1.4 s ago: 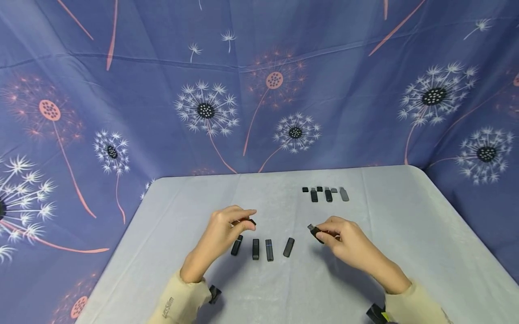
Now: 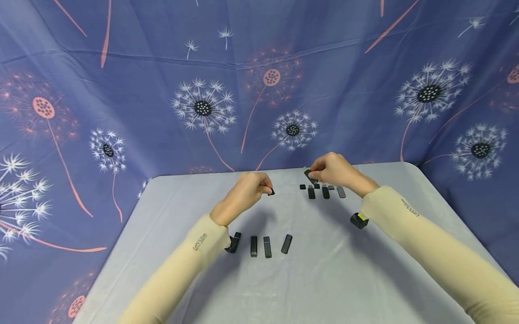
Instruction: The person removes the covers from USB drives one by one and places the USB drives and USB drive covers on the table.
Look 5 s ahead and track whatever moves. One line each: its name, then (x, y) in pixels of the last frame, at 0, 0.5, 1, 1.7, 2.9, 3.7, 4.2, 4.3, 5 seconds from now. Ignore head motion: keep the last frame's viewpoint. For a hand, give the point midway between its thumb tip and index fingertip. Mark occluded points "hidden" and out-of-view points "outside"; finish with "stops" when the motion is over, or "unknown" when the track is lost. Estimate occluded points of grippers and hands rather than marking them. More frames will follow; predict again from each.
black USB drive: (311, 176) (304, 168) (298, 183) (299, 191) stops
small black USB cap: (272, 193) (274, 178) (278, 174) (287, 186) (291, 187) stops
left hand: (277, 190) (280, 176) (286, 173) (295, 184) (298, 186) (293, 185) (287, 195) (286, 199) (275, 217)
right hand: (314, 175) (309, 168) (303, 181) (305, 191) (306, 189) (311, 187) (311, 201) (310, 206) (315, 244)

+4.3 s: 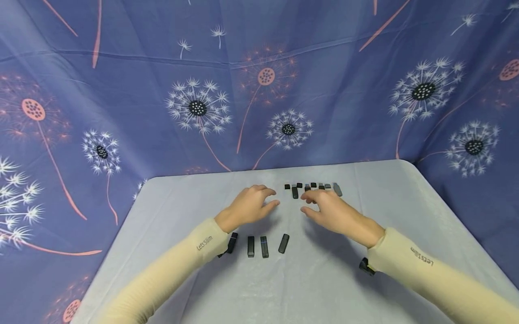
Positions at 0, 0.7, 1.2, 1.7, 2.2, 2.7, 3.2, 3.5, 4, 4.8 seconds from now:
black USB drive: (283, 245) (283, 245) (283, 245) (283, 245) (281, 245) (281, 243) (278, 242) (279, 242) (289, 233) (289, 236)
small black USB cap: (286, 237) (286, 237) (286, 237) (286, 237) (285, 236) (281, 235) (274, 237) (275, 237) (285, 227) (281, 232)
left hand: (282, 199) (271, 217) (263, 216) (263, 216) (266, 220) (267, 224) (265, 225) (267, 226) (268, 224) (280, 226)
right hand: (307, 206) (311, 244) (306, 253) (299, 257) (289, 251) (287, 249) (285, 252) (287, 251) (297, 243) (297, 247)

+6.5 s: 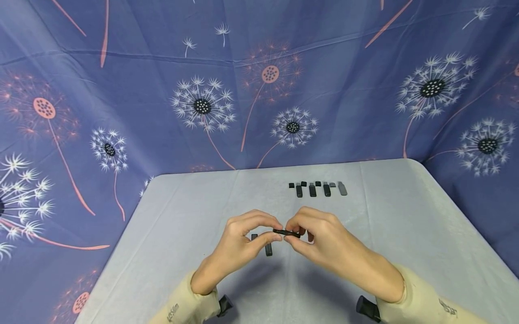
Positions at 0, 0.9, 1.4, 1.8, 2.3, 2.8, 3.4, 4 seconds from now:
black USB drive: (289, 234) (290, 231) (291, 231) (291, 233) (306, 231) (311, 225) (315, 204) (307, 183)
small black USB cap: (277, 231) (276, 230) (277, 230) (277, 230) (246, 211) (242, 217) (257, 211) (263, 207)
left hand: (287, 236) (286, 234) (287, 234) (288, 234) (259, 216) (250, 218) (266, 213) (271, 210)
right hand: (292, 239) (287, 236) (289, 235) (289, 239) (306, 237) (313, 231) (321, 210) (314, 188)

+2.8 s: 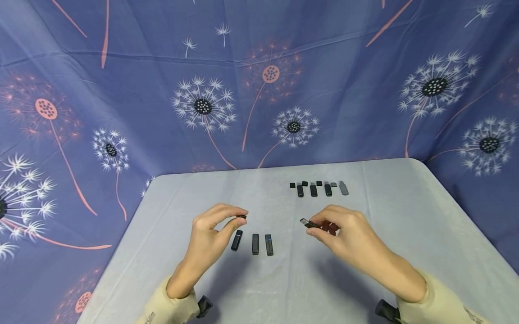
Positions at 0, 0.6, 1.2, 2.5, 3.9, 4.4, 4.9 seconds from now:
black USB drive: (311, 225) (316, 205) (308, 183) (289, 167) (288, 182) (287, 186) (288, 188)
small black USB cap: (242, 217) (258, 211) (264, 207) (264, 174) (272, 177) (275, 182) (278, 185)
left hand: (251, 219) (267, 213) (272, 210) (270, 173) (279, 176) (283, 180) (285, 183)
right hand: (314, 232) (321, 210) (315, 188) (294, 169) (293, 183) (292, 185) (293, 187)

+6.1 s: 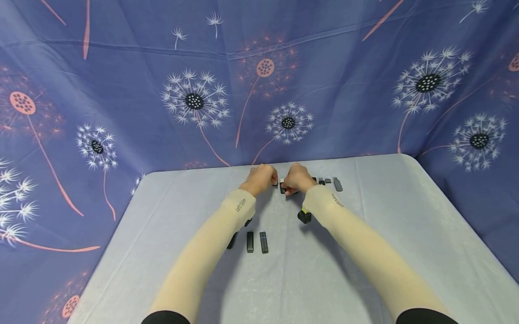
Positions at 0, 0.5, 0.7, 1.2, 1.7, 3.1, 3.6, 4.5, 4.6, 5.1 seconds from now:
left hand: (282, 183) (283, 183) (281, 183) (280, 182) (281, 182) (279, 182) (279, 181) (275, 200) (274, 203) (274, 219)
right hand: (288, 187) (288, 186) (288, 186) (287, 187) (286, 188) (287, 188) (288, 185) (294, 205) (295, 209) (294, 223)

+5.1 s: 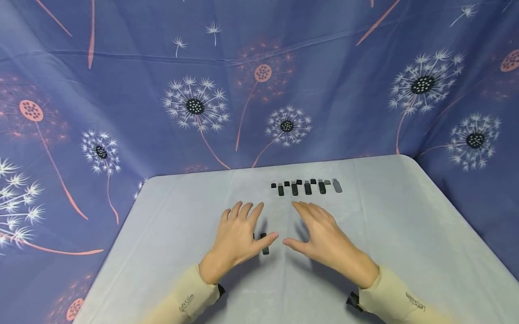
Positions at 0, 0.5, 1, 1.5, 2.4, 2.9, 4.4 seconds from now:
dark USB drive with blue band: (264, 244) (264, 244) (264, 244) (264, 244) (264, 244) (263, 244) (271, 233)
left hand: (273, 219) (272, 228) (258, 234) (250, 238) (236, 246) (239, 247) (258, 232)
right hand: (293, 223) (303, 226) (303, 237) (289, 239) (274, 250) (269, 252) (277, 244)

